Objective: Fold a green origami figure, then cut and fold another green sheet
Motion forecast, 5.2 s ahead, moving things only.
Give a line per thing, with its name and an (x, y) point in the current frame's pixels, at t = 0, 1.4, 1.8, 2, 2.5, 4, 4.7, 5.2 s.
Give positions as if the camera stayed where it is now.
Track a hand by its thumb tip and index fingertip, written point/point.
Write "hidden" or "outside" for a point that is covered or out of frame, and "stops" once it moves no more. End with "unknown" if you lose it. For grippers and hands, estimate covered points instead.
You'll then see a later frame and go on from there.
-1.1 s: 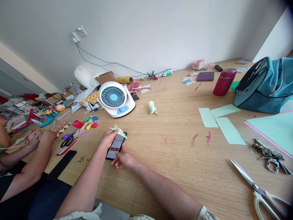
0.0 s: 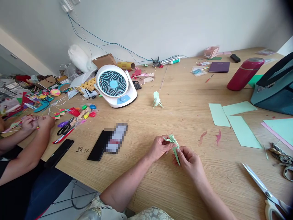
left hand: (178, 145)/(174, 146) (179, 153)/(175, 152) (177, 148)/(173, 151) (178, 151)/(174, 151) (176, 147)/(172, 150) (177, 149)/(172, 152) (177, 150)/(172, 154) (178, 151)/(172, 155)
right hand: (176, 148)/(174, 155) (174, 154)/(174, 161) (174, 154)/(172, 160) (174, 153)/(175, 160) (180, 156)/(175, 153) (179, 153)/(178, 154) (180, 156)/(176, 156) (179, 152)/(182, 154)

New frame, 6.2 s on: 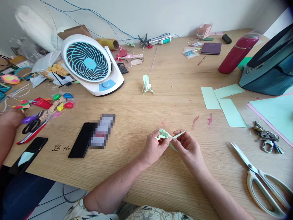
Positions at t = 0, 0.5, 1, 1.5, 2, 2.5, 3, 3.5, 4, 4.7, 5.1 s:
light green origami figure: (166, 136) (169, 134) (169, 135) (168, 135) (169, 135) (171, 139) (176, 136) (179, 137) stops
left hand: (171, 137)/(169, 141) (173, 136)/(170, 138) (173, 136)/(170, 137) (173, 137)/(167, 138) (173, 138)/(168, 138) (175, 147)/(161, 139) (175, 141)/(169, 139) (174, 139)/(171, 141) (171, 143)/(175, 144) (172, 140)/(170, 143) (173, 138)/(168, 139)
right hand: (172, 138)/(174, 135) (174, 137)/(173, 135) (172, 137)/(173, 141) (170, 141)/(177, 145) (171, 139)/(173, 143) (173, 142)/(173, 144) (175, 138)/(177, 143) (174, 139)/(178, 145) (174, 137)/(179, 148) (174, 138)/(176, 142) (173, 138)/(177, 143)

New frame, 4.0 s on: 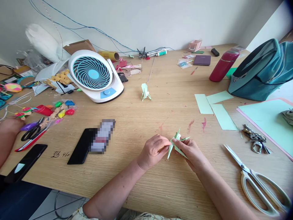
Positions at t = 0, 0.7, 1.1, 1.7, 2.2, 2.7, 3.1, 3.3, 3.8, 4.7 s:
light green origami figure: (176, 139) (177, 139) (177, 139) (178, 138) (178, 139) (179, 140) (178, 140) (178, 139) (176, 139) (170, 139)
left hand: (168, 145)/(172, 146) (170, 143)/(167, 146) (170, 141)/(165, 143) (170, 140)/(168, 143) (169, 141)/(168, 144) (167, 137)/(166, 141) (164, 134)/(163, 137) (160, 131)/(158, 135) (170, 141)/(168, 142) (172, 145)/(166, 145)
right hand: (171, 140)/(176, 151) (171, 141)/(173, 145) stops

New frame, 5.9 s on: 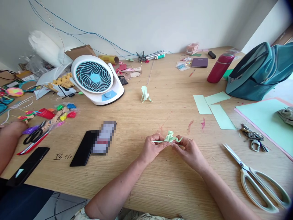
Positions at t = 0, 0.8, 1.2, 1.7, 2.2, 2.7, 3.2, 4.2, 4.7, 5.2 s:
light green origami figure: (170, 138) (171, 136) (171, 136) (167, 144) (165, 142) (165, 143) (164, 143) (165, 146) stops
left hand: (172, 142)/(168, 146) (170, 140)/(167, 147) (170, 142)/(163, 129) (173, 151)/(173, 148) (169, 142)/(165, 140) (171, 142)/(169, 141) (167, 138)/(168, 139) (172, 142)/(170, 142) stops
right hand: (169, 144)/(173, 149) (171, 146)/(174, 148) (175, 142)/(179, 149) (175, 146)/(175, 155) (172, 145)/(171, 146) (172, 143)/(171, 145) (174, 141)/(170, 140) (176, 142)/(172, 142) (177, 144)/(173, 144) (175, 141)/(176, 144)

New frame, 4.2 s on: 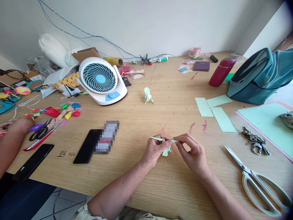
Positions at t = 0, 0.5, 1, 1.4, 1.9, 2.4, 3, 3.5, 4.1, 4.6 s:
left hand: (174, 141)/(171, 142) (175, 143)/(173, 142) (174, 142)/(172, 142) (173, 145)/(173, 144) (177, 150)/(176, 148) (176, 149)/(175, 147) (177, 150)/(176, 148) (175, 148)/(175, 147) (175, 146)/(172, 146) (173, 142)/(170, 141)
right hand: (178, 143)/(174, 142) (179, 144)/(175, 144) (177, 141)/(178, 144) (181, 141)/(177, 146) (175, 148)/(177, 152) (175, 147)/(177, 152) (175, 148)/(176, 152) (173, 147)/(174, 151) (173, 145)/(174, 150) (174, 144)/(175, 145)

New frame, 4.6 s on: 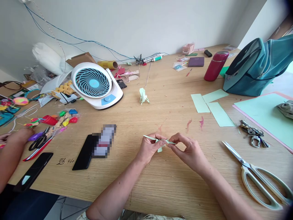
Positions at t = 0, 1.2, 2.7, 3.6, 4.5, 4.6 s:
right hand: (170, 144)/(171, 144) (173, 145)/(168, 147) (168, 144)/(171, 149) stops

